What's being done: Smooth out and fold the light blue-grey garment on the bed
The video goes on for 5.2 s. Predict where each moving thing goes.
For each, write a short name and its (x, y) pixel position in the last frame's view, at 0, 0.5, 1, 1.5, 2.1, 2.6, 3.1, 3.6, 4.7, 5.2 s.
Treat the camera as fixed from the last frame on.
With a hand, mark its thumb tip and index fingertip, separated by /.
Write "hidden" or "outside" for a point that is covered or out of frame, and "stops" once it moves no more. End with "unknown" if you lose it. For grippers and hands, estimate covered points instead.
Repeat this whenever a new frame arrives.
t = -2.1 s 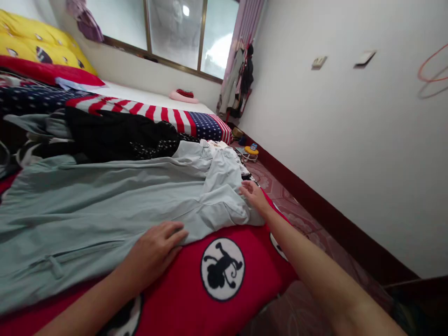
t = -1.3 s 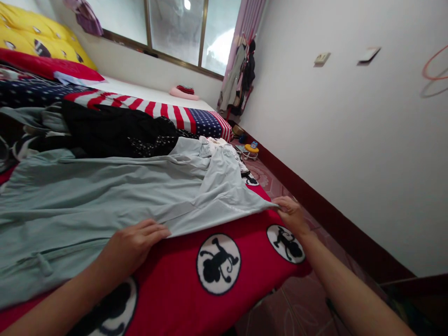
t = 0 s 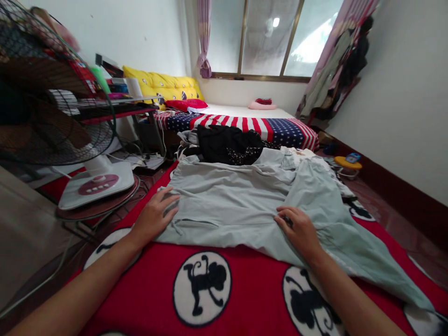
light blue-grey garment: (249, 205) (246, 204) (248, 206) (249, 206) (248, 206) (247, 207) (248, 204) (242, 199) (242, 199) (234, 199)
left hand: (176, 206)/(180, 196) (168, 199)/(159, 188) (165, 199)/(161, 185) (167, 200)/(164, 187) (172, 205)/(175, 192) (142, 201)/(142, 204) (171, 196)/(166, 199) (211, 218)/(214, 204) (266, 239)/(274, 220) (264, 236)/(280, 224)
right hand: (276, 216)/(277, 218) (276, 219)/(277, 217) (276, 220)/(277, 216) (275, 220)/(276, 217) (274, 222)/(275, 215) (290, 222)/(290, 220) (281, 214)/(283, 216) (275, 220)/(274, 213) (315, 190)/(313, 184) (331, 169)/(334, 173)

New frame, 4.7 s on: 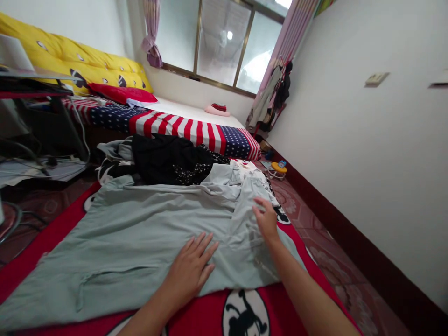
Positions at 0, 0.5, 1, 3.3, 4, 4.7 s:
light blue-grey garment: (181, 227) (180, 225) hidden (185, 234) (184, 235) (177, 234)
left hand: (211, 266)/(219, 244) (208, 264)/(223, 248) (206, 259)/(217, 248) (110, 227)/(110, 215) (209, 225)/(210, 231) (239, 276)/(245, 263)
right hand: (252, 208)/(252, 201) (265, 184)/(267, 187) unknown

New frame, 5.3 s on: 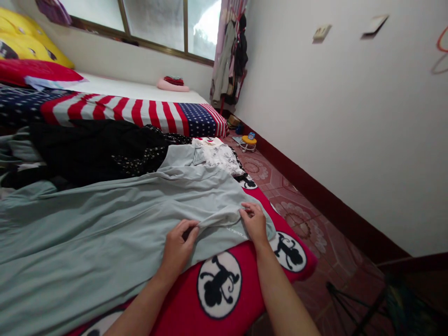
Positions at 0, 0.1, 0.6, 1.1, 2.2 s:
left hand: (199, 227)/(202, 228) (198, 226)/(201, 227) (197, 227)/(201, 228) (201, 232)/(206, 231) (198, 212)/(195, 214)
right hand: (242, 209)/(241, 205) (240, 211)/(239, 206) (240, 213)/(236, 206) (248, 208)/(242, 206) (245, 211)/(243, 215)

